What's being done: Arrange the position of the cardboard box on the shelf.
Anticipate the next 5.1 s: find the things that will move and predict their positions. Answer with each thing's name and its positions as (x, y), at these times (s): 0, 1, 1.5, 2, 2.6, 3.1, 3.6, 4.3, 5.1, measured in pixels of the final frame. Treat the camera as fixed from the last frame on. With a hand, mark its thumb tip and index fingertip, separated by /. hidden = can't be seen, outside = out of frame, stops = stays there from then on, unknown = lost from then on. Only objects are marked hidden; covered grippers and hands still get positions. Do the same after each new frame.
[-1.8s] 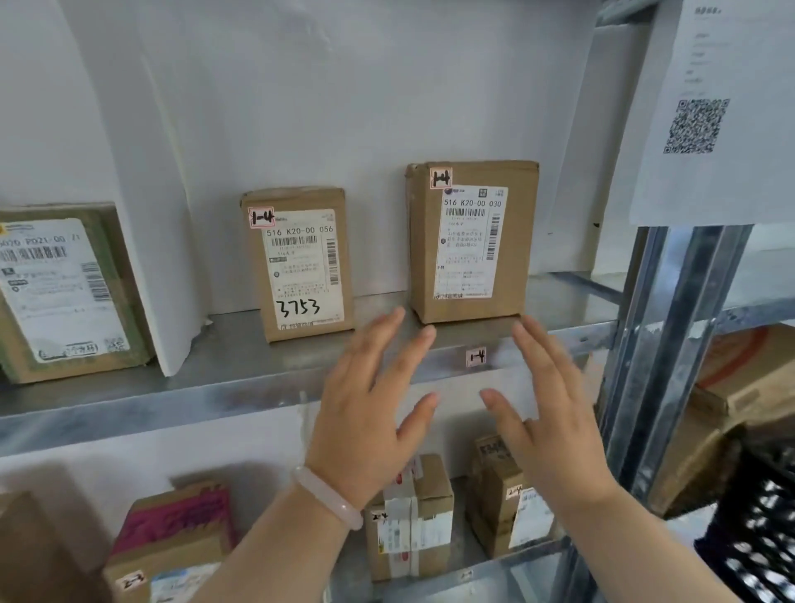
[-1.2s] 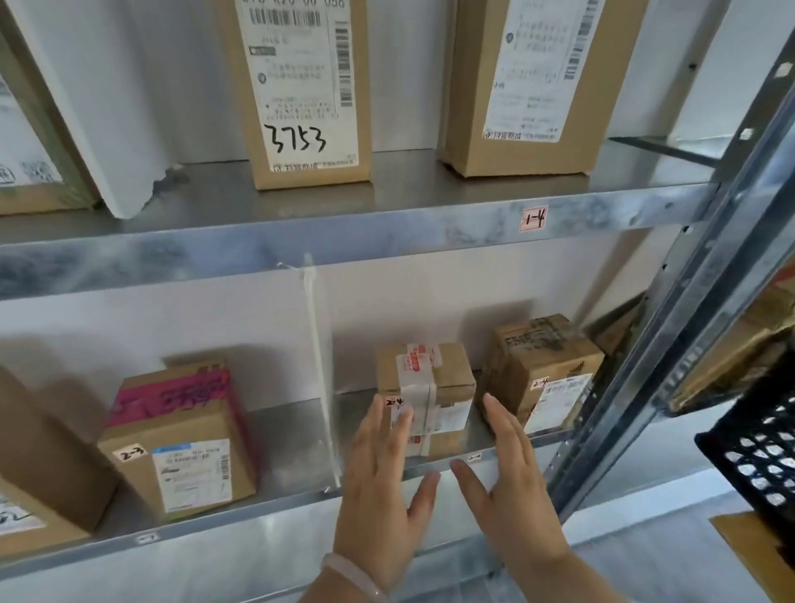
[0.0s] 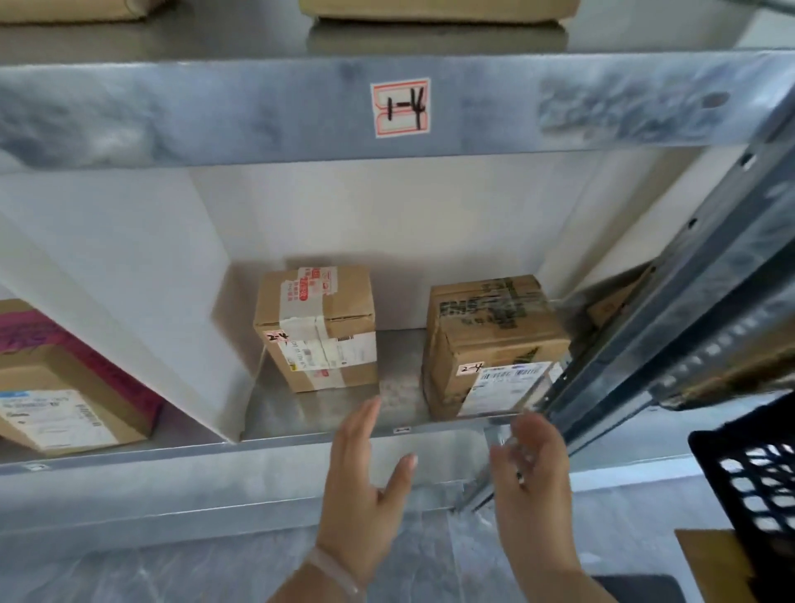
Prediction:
box with pink tape: (68, 385) (68, 385) (68, 385) (91, 359) (150, 344) stops
left hand: (410, 449)/(380, 397) (380, 461)/(360, 405) (73, 517)/(52, 467) (9, 461)/(31, 412) (22, 462)/(28, 408) outside outside outside outside
right hand: (490, 446)/(512, 414) (428, 465)/(439, 394) (107, 561)/(89, 478) (101, 460)/(74, 408) (105, 466)/(100, 405) outside outside outside outside

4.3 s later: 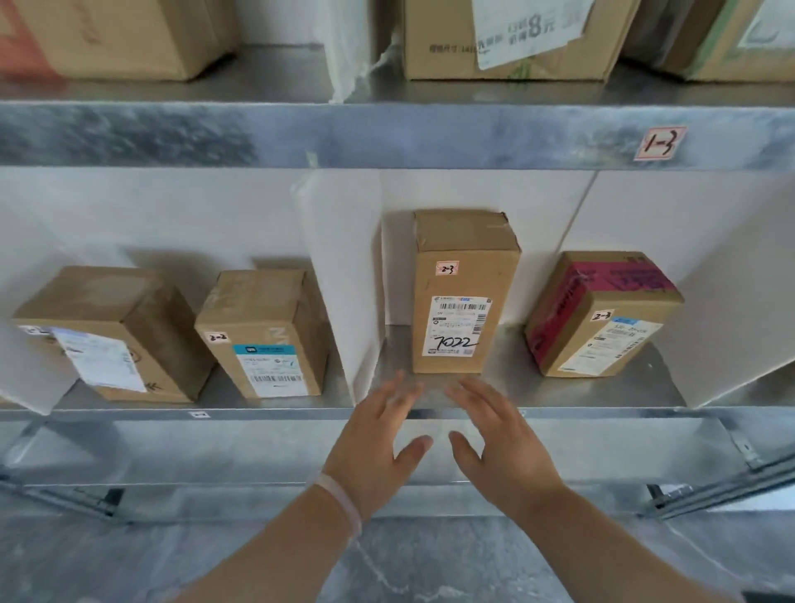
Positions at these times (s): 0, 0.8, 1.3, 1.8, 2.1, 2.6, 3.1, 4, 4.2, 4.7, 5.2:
small box with teal-striped label: (265, 333) (265, 333) (291, 312) (310, 316) stops
box with tilted white label, marked 2-2: (114, 333) (114, 333) (114, 333) (114, 333) (114, 333) (141, 308) stops
left hand: (431, 430)/(422, 378) (246, 421)/(237, 370) (268, 389)/(267, 340) (212, 425)/(217, 374) (122, 437)/(120, 392) (126, 384)/(121, 343) (111, 396)/(103, 351) outside outside outside outside
right hand: (453, 435)/(447, 386) (283, 430)/(290, 371) (310, 400)/(312, 343) (253, 428)/(256, 374) (175, 427)/(168, 374) (188, 392)/(187, 339) (169, 407)/(168, 356) outside outside outside/(26, 338) outside

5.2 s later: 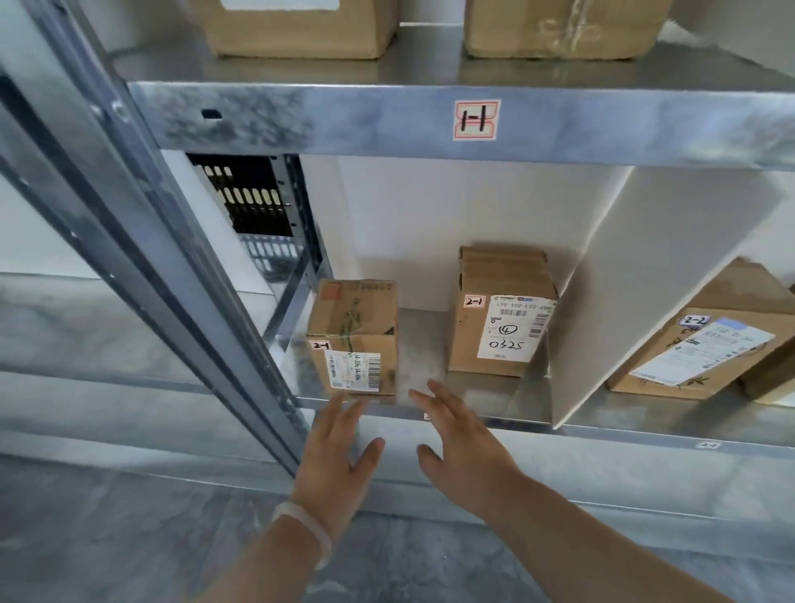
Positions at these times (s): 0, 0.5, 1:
small box with green-printed tape, marked 2-1: (355, 338) (361, 320) (370, 309)
left hand: (378, 437)/(367, 395) (359, 386)/(340, 342) (372, 394)/(352, 339)
right hand: (418, 444)/(411, 385) (395, 406)/(389, 347) (410, 400)/(407, 338)

